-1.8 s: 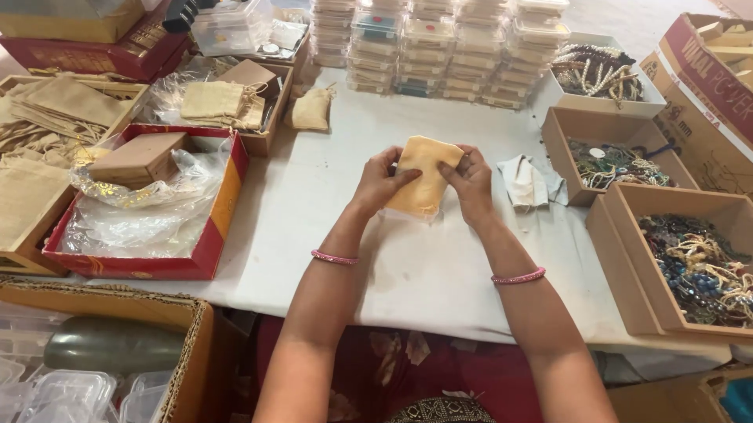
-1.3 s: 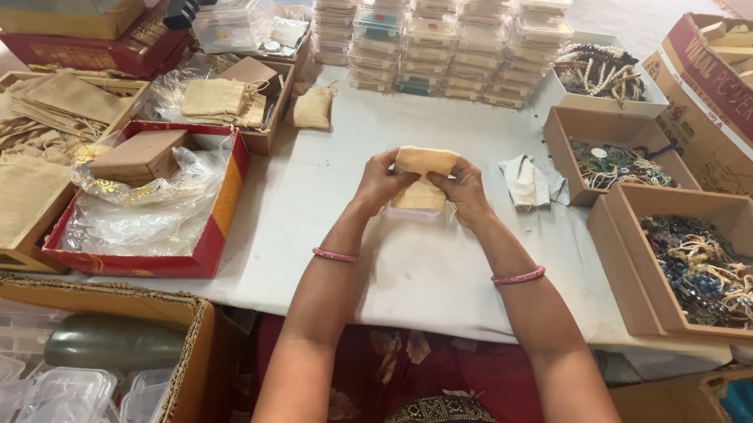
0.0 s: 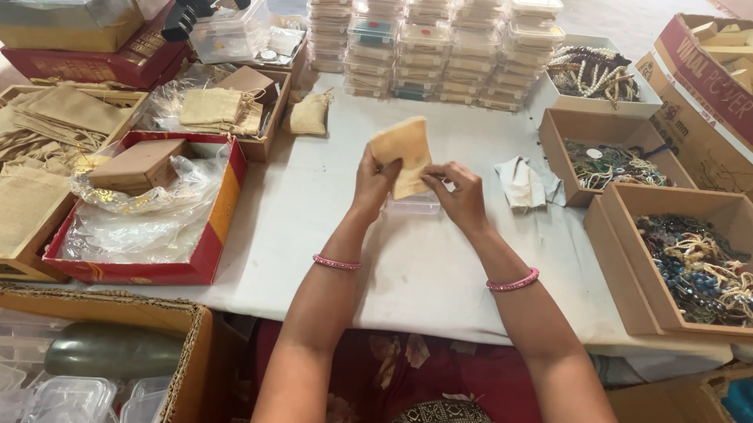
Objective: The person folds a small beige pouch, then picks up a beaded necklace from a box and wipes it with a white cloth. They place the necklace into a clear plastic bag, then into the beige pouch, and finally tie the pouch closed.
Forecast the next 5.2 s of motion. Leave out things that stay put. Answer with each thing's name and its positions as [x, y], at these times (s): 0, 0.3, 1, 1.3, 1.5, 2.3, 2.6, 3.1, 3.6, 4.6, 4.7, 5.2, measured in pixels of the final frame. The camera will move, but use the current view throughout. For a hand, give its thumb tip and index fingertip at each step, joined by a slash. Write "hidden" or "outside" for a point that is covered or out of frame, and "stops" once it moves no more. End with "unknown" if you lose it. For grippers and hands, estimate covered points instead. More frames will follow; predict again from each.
small beige drawstring pouch: [404, 155] [397, 149] [425, 171] [420, 174] [422, 172] [417, 170] [416, 174] [411, 183] [417, 187] [428, 188] [424, 191] [416, 190]
left hand: [401, 160]/[393, 144] [395, 157]/[379, 140] [392, 165]/[399, 160] [396, 163]/[399, 163] [396, 163]/[401, 163] [409, 171]/[405, 154] [414, 178]/[409, 174] [403, 178]/[402, 181] [406, 192]/[400, 182] [419, 185]/[417, 174] [418, 182]/[410, 165] [394, 181]/[393, 175]
right hand: [424, 177]/[426, 170] [430, 176]/[424, 166] [445, 160]/[450, 157] [442, 164]/[443, 157] [444, 164]/[445, 156] [436, 169]/[438, 148] [419, 181]/[424, 170] [418, 178]/[411, 174] [416, 193]/[419, 186] [422, 179]/[432, 168] stops

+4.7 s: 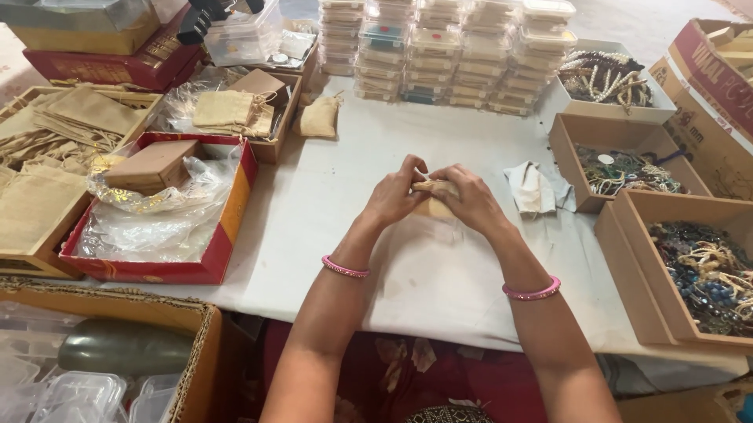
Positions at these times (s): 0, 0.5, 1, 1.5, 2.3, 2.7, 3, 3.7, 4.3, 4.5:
small beige drawstring pouch: [435, 199] [427, 197] [417, 192] [417, 195] [424, 194] [427, 194] [431, 198] [429, 197] stops
small clear plastic lidded box: [431, 224] [431, 224] [421, 194] [419, 190] [431, 191] [434, 193] [441, 194] [433, 198] [429, 196] [424, 199]
left hand: [429, 190]/[421, 172] [405, 188]/[404, 181] [396, 184]/[404, 173] [399, 180]/[396, 166] [418, 200]/[411, 202] [418, 205]/[395, 142] [438, 209]/[418, 155] [413, 219]/[430, 185] [436, 224]/[427, 173] [435, 209]/[420, 169]
right hand: [434, 191]/[434, 175] [432, 190]/[439, 178] [430, 194]/[425, 185] [433, 198]/[428, 195] [442, 196]/[433, 190] [431, 204]/[451, 161] [452, 167]/[458, 149] [443, 174]/[439, 185] [439, 189]/[442, 183] [439, 197]/[437, 186]

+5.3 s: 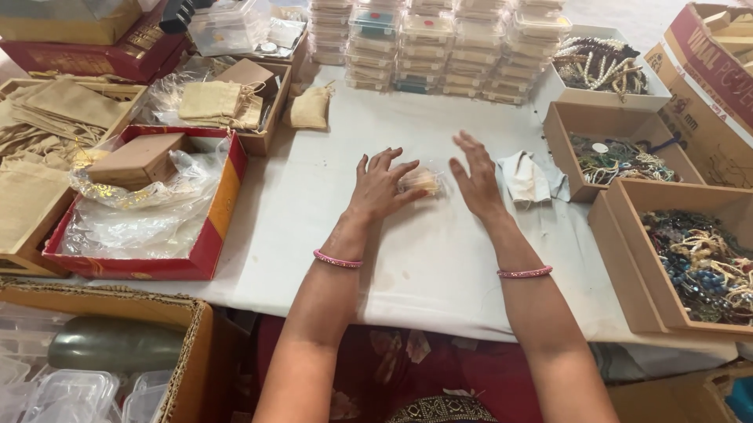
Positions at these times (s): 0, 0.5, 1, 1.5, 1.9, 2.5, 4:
small beige drawstring pouch: [422, 183] [418, 174] [421, 185] [421, 184] [421, 184] [422, 185] [439, 155]
small clear plastic lidded box: [422, 182] [418, 174] [421, 181] [422, 181] [422, 181] [423, 183] [439, 152]
left hand: [425, 196]/[416, 163] [421, 182]/[411, 153] [411, 165]/[414, 153] [414, 171]/[415, 153] [417, 176]/[418, 151] [418, 177]/[419, 161] [424, 216]/[431, 189]
right hand: [450, 160]/[454, 137] [427, 189]/[433, 161] [434, 183]/[432, 166] [434, 186]/[434, 165] [436, 181]/[435, 167] [437, 182]/[435, 170] [454, 168]/[443, 161]

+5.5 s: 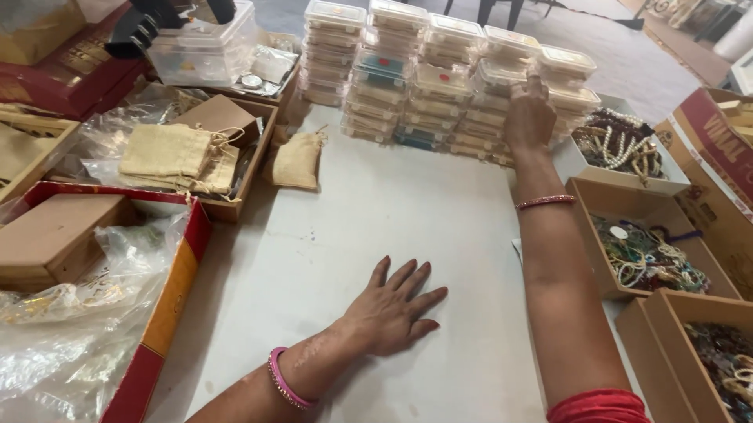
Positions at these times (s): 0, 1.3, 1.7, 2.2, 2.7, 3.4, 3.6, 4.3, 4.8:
small clear plastic lidded box: [506, 78] [520, 90] stops
green beaded necklace: hidden hidden hidden hidden hidden [491, 299] [489, 301] [441, 287] [412, 285]
white wiping cloth: [518, 249] [518, 249] [518, 249] [518, 249] [518, 249] [543, 261] [542, 257] [544, 259] [449, 258]
left hand: [438, 324]/[444, 288] [439, 333]/[441, 296] [439, 333]/[440, 295] [437, 335]/[438, 294] [436, 317]/[432, 276] [468, 343]/[480, 313] [444, 304]/[449, 303] [392, 282]/[391, 276] [399, 286]/[395, 277]
right hand: [519, 93]/[516, 99] [632, 259]/[631, 239] [696, 235]/[695, 215] [632, 279]/[640, 267] [606, 199]/[607, 189] [525, 271]/[535, 259] [529, 262]/[537, 253] [527, 274]/[538, 250] [460, 306]/[425, 291]

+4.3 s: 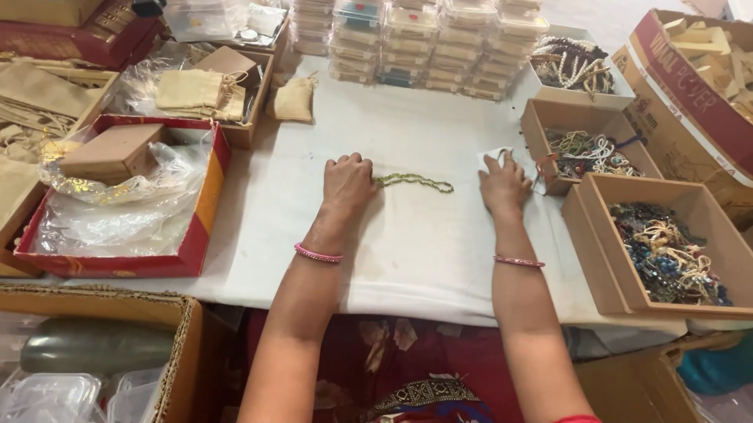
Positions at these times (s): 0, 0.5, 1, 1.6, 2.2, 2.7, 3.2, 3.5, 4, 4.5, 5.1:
green beaded necklace: [407, 180] [385, 180] [402, 180] [392, 180] [397, 173] [394, 170] [396, 165] [406, 167] [404, 168] [451, 167] [413, 169]
white wiping cloth: [497, 160] [412, 154] [424, 136] [435, 136] [444, 132] [432, 145] [392, 147] [466, 139] [410, 138] [380, 161] [467, 145]
left hand: [368, 178]/[368, 174] [374, 182]/[371, 175] [380, 180]/[382, 181] [352, 163]/[351, 161] [366, 164]/[365, 161] [350, 175]/[350, 175] [358, 167]/[357, 160] [362, 171]/[362, 171] [363, 169]/[361, 168] [366, 176]/[356, 165] [374, 168]/[362, 153]
right hand: [481, 172]/[490, 152] [421, 189]/[393, 179] [434, 172]/[417, 157] [439, 173]/[434, 160] [451, 166]/[444, 159] [451, 174]/[441, 168] [412, 180]/[403, 171] [465, 163]/[467, 161] [421, 175]/[429, 159] [405, 170]/[388, 157] [478, 158]/[475, 145]

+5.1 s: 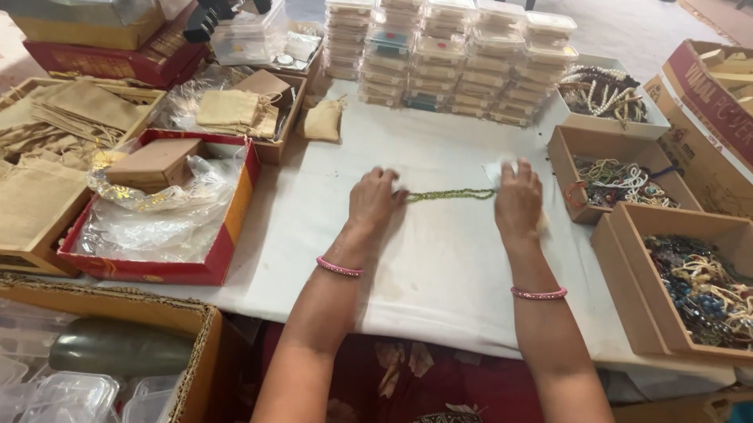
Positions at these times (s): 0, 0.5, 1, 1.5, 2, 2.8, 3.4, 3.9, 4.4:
green beaded necklace: [445, 195] [480, 194] [430, 196] [441, 195] [465, 195] [435, 197] [435, 198] [427, 200] [438, 193]
white wiping cloth: [499, 174] [428, 185] [447, 181] [494, 183] [418, 199] [463, 185] [459, 186] [433, 186] [474, 167]
left hand: [406, 193]/[395, 178] [432, 202]/[440, 185] [400, 197]/[394, 193] [396, 195]/[392, 192] [402, 196]/[393, 194] [399, 197]/[392, 195] [400, 199]/[393, 197] [401, 194]/[394, 191] [399, 193]/[396, 188]
right hand: [510, 187]/[508, 174] [442, 200]/[417, 182] [435, 199]/[443, 168] [486, 195]/[481, 182] [430, 212]/[408, 205] [471, 199]/[453, 189] [463, 202]/[446, 194] [444, 208]/[423, 194] [471, 179]/[468, 169]

